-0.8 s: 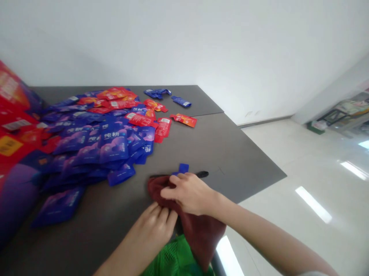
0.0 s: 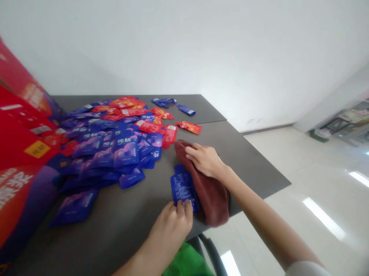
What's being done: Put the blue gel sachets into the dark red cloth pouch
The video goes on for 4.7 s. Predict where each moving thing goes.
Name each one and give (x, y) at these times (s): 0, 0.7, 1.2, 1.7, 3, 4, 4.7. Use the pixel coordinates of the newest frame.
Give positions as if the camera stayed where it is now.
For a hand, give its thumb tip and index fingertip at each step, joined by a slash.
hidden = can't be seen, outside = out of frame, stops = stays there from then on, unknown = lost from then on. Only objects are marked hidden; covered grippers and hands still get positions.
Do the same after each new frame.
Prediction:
dark red cloth pouch: (205, 184) (212, 182) (211, 183) (213, 183) (217, 166) (185, 222) (187, 187)
blue gel sachet: (184, 190) (112, 133) (123, 132) hidden hidden hidden hidden
blue gel sachet: hidden hidden hidden hidden (188, 130) (170, 199) (170, 202)
left hand: (179, 212)/(188, 202) (95, 137)/(96, 148) (124, 143)/(115, 130) (168, 121)/(164, 120) (181, 126)/(172, 125) (162, 246)/(171, 232) (167, 237)/(176, 221)
right hand: (187, 158)/(187, 157) (212, 145)/(211, 150) (212, 147)/(210, 149) (211, 147)/(208, 150) (237, 136)/(234, 138) (168, 197)/(161, 195) (169, 166)/(168, 164)

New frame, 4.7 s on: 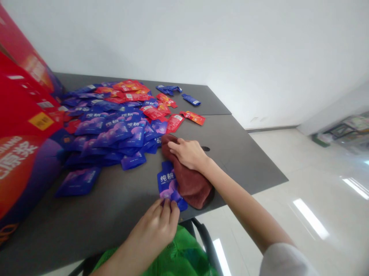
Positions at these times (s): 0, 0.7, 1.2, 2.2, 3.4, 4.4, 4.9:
dark red cloth pouch: (187, 175) (215, 148) (179, 169) (177, 172) (204, 158) (202, 159) (202, 156)
blue gel sachet: (170, 188) (181, 173) (181, 180) (180, 194) (130, 134) stops
left hand: (165, 218)/(175, 205) (170, 184)/(171, 182) (156, 185)/(160, 183) (169, 202)/(175, 198) (94, 156)/(92, 149) (152, 98)/(149, 97) (157, 100)/(154, 97)
right hand: (171, 153)/(170, 151) (217, 119)/(215, 120) (178, 161)/(178, 143) (170, 166)/(169, 166) (201, 141)/(201, 144) (197, 147)/(197, 150) (198, 148)/(198, 152)

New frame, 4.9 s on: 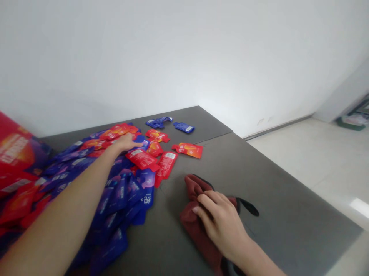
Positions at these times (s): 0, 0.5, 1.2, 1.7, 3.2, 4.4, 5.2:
dark red cloth pouch: (205, 219) (216, 217) outside (176, 236) outside (204, 196) (180, 245)
blue gel sachet: (140, 143) (121, 120) (156, 275) outside hidden outside outside
left hand: (142, 141)/(139, 138) (109, 96)/(115, 96) outside outside outside outside outside
right hand: (196, 206)/(198, 211) (209, 188)/(211, 191) outside/(167, 270) (156, 225)/(158, 217) outside (197, 175)/(196, 173) (162, 240)/(151, 236)

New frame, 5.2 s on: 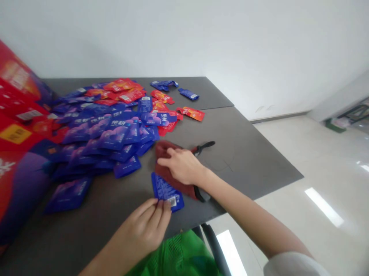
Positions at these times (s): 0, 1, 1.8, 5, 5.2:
dark red cloth pouch: (179, 170) (175, 193) (202, 157) (231, 146) (227, 151)
blue gel sachet: (167, 191) hidden (117, 130) stops
blue gel sachet: (160, 87) (160, 87) (160, 87) (178, 130) (167, 174)
right hand: (166, 165)/(158, 163) (166, 185)/(158, 186) (203, 136)/(196, 138) (246, 132)/(239, 132) (242, 133)/(234, 134)

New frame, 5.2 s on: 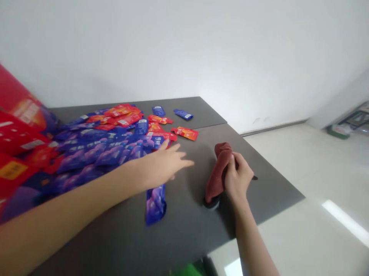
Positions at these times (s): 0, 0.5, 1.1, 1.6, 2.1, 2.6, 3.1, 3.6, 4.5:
dark red cloth pouch: (219, 173) (214, 172) (213, 174) (168, 211) (155, 234) (173, 193) (159, 225) (154, 239) (197, 171)
blue gel sachet: (156, 203) (164, 192) (167, 200) (161, 196) (162, 198) (161, 211) (157, 204) (160, 212) (167, 229)
left hand: (176, 175)/(195, 168) (188, 192)/(182, 169) (187, 202)/(188, 176) (144, 235)/(159, 228) (145, 240)/(158, 238) (149, 234)/(162, 224) (143, 251)/(153, 247) (146, 262)/(155, 260) (137, 248)/(141, 225)
right hand: (231, 155)/(225, 155) (226, 155)/(221, 154) (224, 155)/(218, 155) (157, 207)/(153, 209) (143, 211)/(142, 207) (161, 175)/(160, 174) (144, 224)/(138, 221) (145, 216)/(142, 214) (204, 152)/(201, 153)

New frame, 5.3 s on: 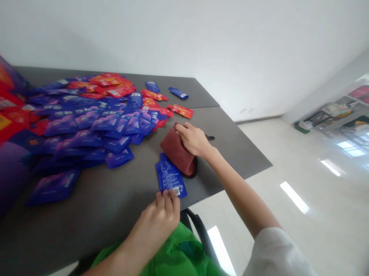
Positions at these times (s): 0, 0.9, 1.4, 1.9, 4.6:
dark red cloth pouch: (180, 151) (177, 155) (185, 148) (187, 150) (192, 151)
blue gel sachet: (171, 178) (172, 181) (175, 179) (90, 133) (90, 133)
left hand: (163, 204)/(173, 192) (158, 208)/(172, 195) (161, 193)/(169, 193) (68, 152)/(47, 154) (125, 45)/(112, 52)
right hand: (179, 131)/(176, 132) (169, 140)/(168, 143) (184, 135)/(182, 135) (196, 130)/(193, 131) (201, 134)/(199, 131)

